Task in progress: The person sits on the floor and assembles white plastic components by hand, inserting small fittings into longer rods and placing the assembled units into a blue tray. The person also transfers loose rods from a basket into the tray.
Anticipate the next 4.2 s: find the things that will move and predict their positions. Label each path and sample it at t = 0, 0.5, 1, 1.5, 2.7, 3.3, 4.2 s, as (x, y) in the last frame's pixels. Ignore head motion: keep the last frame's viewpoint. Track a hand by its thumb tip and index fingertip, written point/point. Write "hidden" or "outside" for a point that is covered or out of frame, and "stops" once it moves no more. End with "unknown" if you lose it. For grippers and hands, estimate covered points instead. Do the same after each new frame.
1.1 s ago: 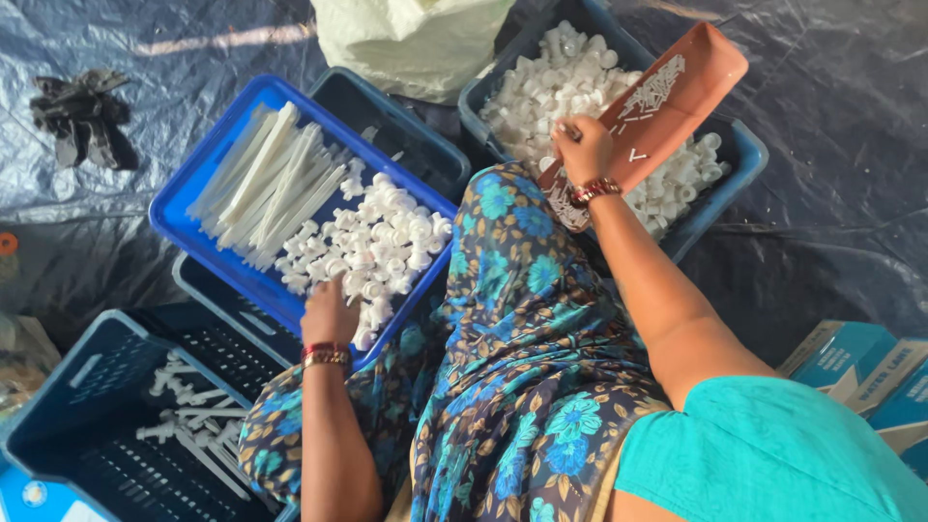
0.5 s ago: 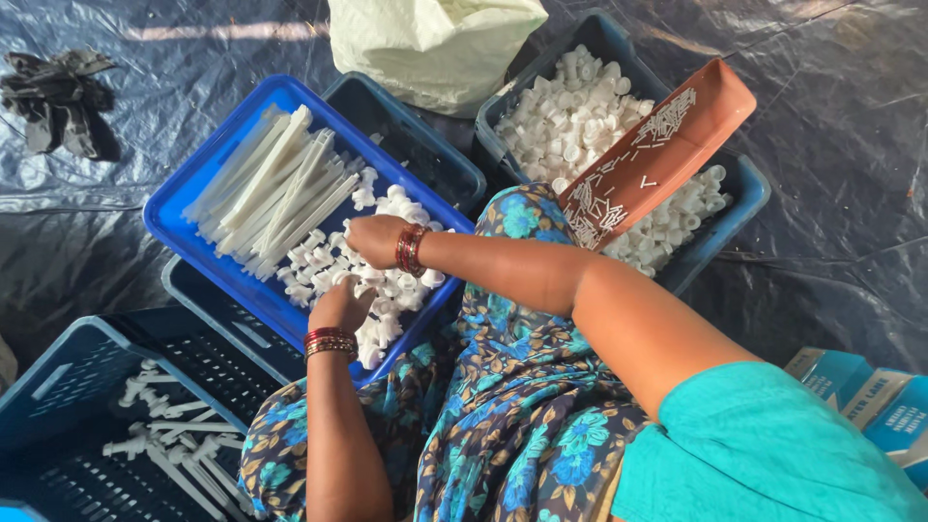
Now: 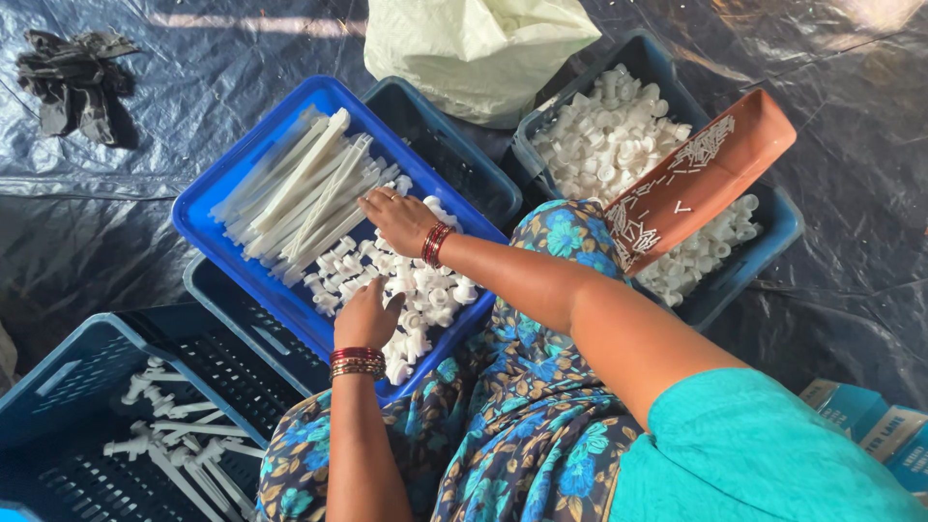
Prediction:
long white plastic rod: hidden hidden (343, 226) (361, 215) (286, 220) (436, 118) (343, 187)
small white plastic fitting: hidden hidden hidden hidden (363, 251) (340, 254) (352, 261)
left hand: (403, 297)/(384, 280) (410, 304)/(390, 290) (419, 292)/(399, 286) (411, 289)/(392, 286) (388, 255)/(351, 233) (338, 241)/(326, 231) (332, 255)/(334, 242)
right hand: (383, 226)/(363, 199) (384, 227)/(381, 226) (399, 213)/(376, 185) (412, 184)/(404, 178) (363, 242)/(362, 241) (391, 163)/(384, 156) (358, 204)/(362, 206)

